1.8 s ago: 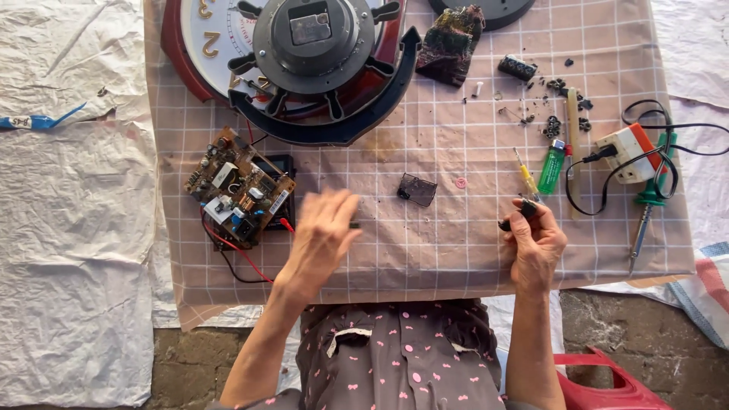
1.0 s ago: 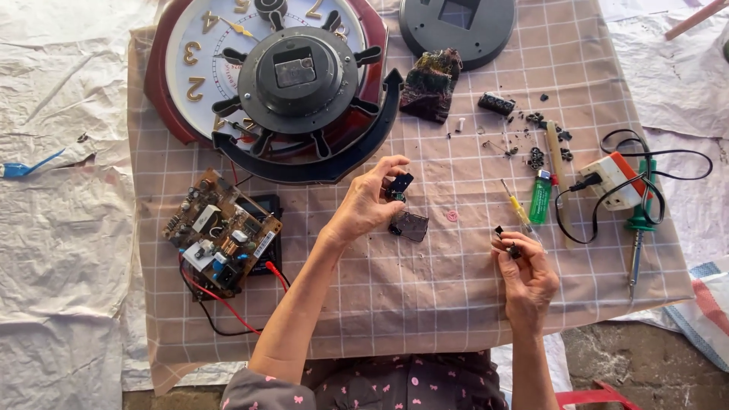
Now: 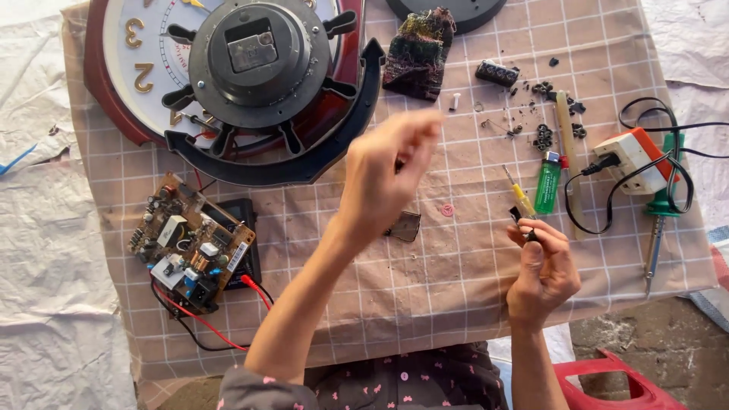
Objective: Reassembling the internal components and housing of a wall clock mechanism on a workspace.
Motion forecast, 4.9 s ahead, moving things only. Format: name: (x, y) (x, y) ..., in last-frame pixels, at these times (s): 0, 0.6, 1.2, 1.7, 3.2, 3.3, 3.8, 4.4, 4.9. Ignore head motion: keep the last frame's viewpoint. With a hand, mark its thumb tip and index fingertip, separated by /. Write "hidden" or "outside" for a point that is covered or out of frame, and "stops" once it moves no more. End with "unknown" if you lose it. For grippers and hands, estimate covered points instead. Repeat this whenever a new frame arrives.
curved black plastic housing piece: (522, 224) (522, 223) (517, 208) (510, 208) (463, 238) (462, 238) (470, 245) (468, 242) (459, 239)
black plastic battery holder piece: (497, 74) (497, 102) (470, 212) (470, 209) (442, 245) (441, 246) (444, 251) (401, 267) (390, 270)
AA battery: hidden hidden hidden (461, 203) (428, 125) stops
left hand: (435, 142)/(443, 129) (486, 105)/(484, 100) (455, 207)/(469, 202) (449, 203)/(464, 187) (458, 265)/(444, 202) (454, 267)/(443, 207) (451, 274)/(429, 205) (420, 284)/(389, 239) (407, 286)/(374, 246)
right hand: (532, 241)/(527, 233) (535, 235)/(525, 227) (511, 226)/(508, 220) (509, 227)/(505, 221) (472, 255)/(474, 252) (470, 254)/(472, 250) (478, 256)/(487, 244) (473, 255)/(481, 239) (462, 257)/(469, 242)

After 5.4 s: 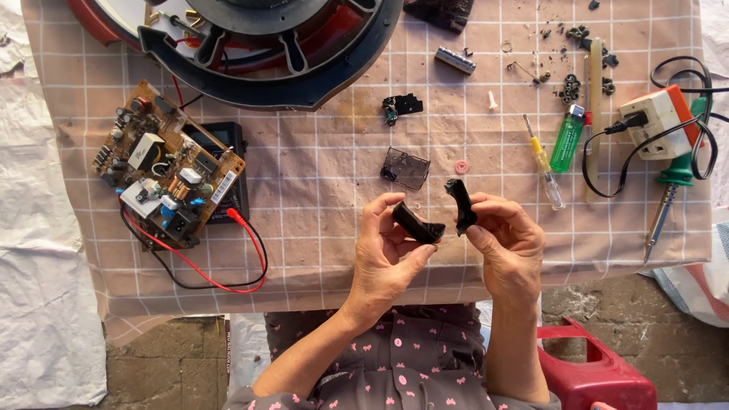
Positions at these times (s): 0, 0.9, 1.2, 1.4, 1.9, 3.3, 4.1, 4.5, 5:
curved black plastic housing piece: (461, 205) (453, 222) (459, 234) (467, 239) (444, 201) (428, 215) (432, 207) stops
black plastic battery holder piece: (417, 225) (419, 244) (417, 247) (413, 228) (395, 224) (404, 227) (410, 225) stops
left hand: (435, 248)/(401, 195) (439, 265)/(409, 204) (417, 239)/(415, 225) (400, 221)/(409, 221) (398, 247)/(383, 198) (415, 249)/(396, 203) (422, 246)/(406, 194) stops
right hand: (463, 224)/(474, 206) (459, 242)/(471, 217) (454, 245)/(464, 222) (449, 228)/(454, 223) (482, 195)/(457, 174) (422, 237)/(424, 193) (430, 227)/(425, 188) (435, 224)/(428, 185) (443, 226)/(446, 200)

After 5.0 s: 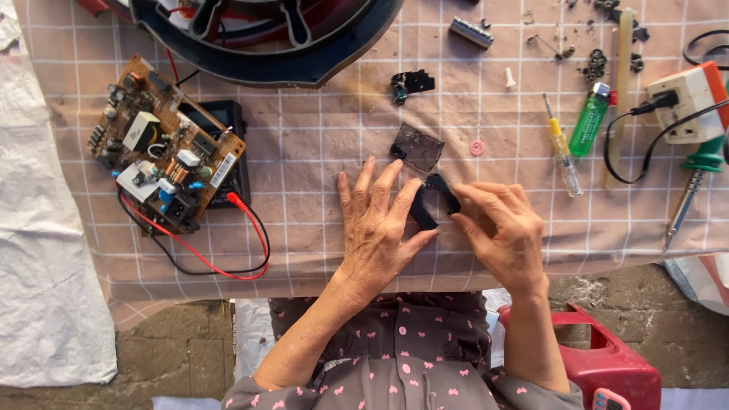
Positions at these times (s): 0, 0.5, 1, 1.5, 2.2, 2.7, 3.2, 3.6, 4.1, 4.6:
curved black plastic housing piece: (443, 191) (462, 176) (462, 174) (460, 174) (458, 173) (453, 171) stops
black plastic battery holder piece: (421, 212) (452, 205) (453, 202) (451, 200) (446, 200) (453, 201) stops
left hand: (434, 232)/(418, 181) (469, 220)/(432, 178) (454, 219)/(431, 178) (441, 209)/(428, 177) (442, 209)/(431, 180) (445, 209)/(431, 178) (443, 209)/(433, 173) (441, 206)/(442, 180) stops
right hand: (454, 213)/(458, 187) (474, 186)/(469, 167) (477, 180)/(473, 160) (458, 216)/(477, 181) (459, 204)/(466, 165) (462, 173)/(460, 158) (455, 176)/(458, 158) (457, 172)/(456, 158) (449, 212)/(463, 158) (442, 218)/(450, 159)

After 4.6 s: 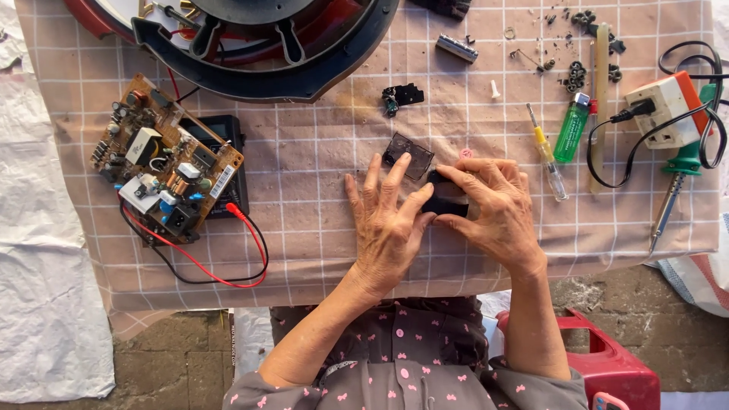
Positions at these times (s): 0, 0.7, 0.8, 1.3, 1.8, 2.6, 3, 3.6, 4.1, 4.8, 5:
small black plastic fragment: hidden hidden hidden hidden hidden hidden hidden hidden hidden (587, 19) (610, 15)
yellow tester screwdriver: (544, 150) (544, 150) (544, 150) (544, 150) (544, 150) (544, 150) (544, 150) (549, 158) (551, 169) stops
green lighter: (572, 129) (572, 129) (572, 129) (572, 129) (572, 129) (572, 129) (572, 129) (572, 129) (580, 135) (586, 125) (586, 125)
hot glue stick: (599, 107) (599, 107) (599, 107) (599, 107) (599, 107) (599, 107) (599, 107) (599, 107) (614, 46) (582, 100) (582, 100)
left hand: (431, 213)/(427, 186) (436, 213)/(423, 189) (434, 213)/(425, 186) (433, 209)/(424, 188) (433, 208)/(424, 188) (432, 212)/(425, 190) (432, 214)/(423, 189) (386, 203)/(377, 185) (376, 202)/(375, 190) (369, 195)/(373, 186) (370, 196)/(373, 185)
right hand: (433, 224)/(440, 167) (449, 175)/(444, 161) (448, 174)/(443, 163) (447, 170)/(443, 161) (446, 171)/(442, 161) (446, 174)/(446, 171) (456, 171)/(448, 167) (559, 188)/(544, 188) (607, 90)/(627, 49) (591, 27)/(597, 20) (615, 21)/(619, 17)

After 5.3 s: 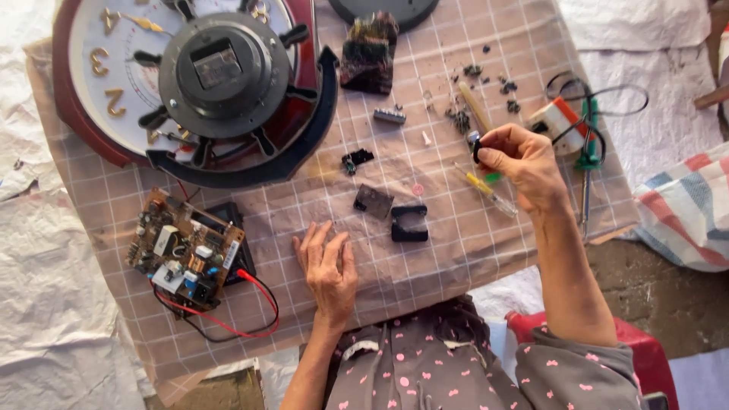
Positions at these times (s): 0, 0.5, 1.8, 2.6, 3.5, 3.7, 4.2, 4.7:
small black plastic fragment: (476, 150) (438, 220) (442, 222) (434, 222) (426, 220) (424, 220) hidden hidden
left hand: (348, 242)/(346, 235) (422, 244)/(412, 209) (399, 247)/(385, 213) (412, 245)/(396, 203) (421, 243)/(407, 199) (417, 246)/(404, 203) (405, 245)/(384, 217) (399, 240)/(393, 225)
right hand: (476, 150)/(481, 140) (437, 220)/(442, 217) (444, 225)/(448, 222) (437, 226)/(441, 226) (430, 223)/(430, 222) (431, 223)/(427, 217) (404, 215)/(402, 202) (402, 211)/(396, 203)

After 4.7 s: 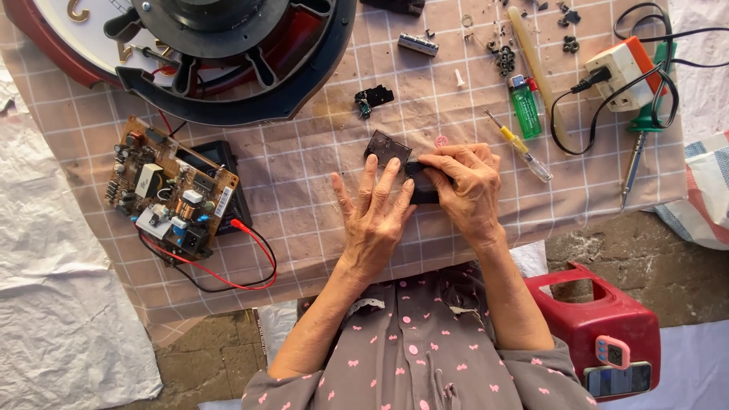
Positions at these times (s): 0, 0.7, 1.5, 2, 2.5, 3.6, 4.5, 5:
right hand: (424, 168)/(419, 158) (421, 163)/(417, 163) (429, 209)/(433, 158) (418, 205)/(423, 156) (415, 201)/(408, 163) (417, 199)/(410, 163) (427, 194)/(425, 154) (430, 189)/(431, 152)

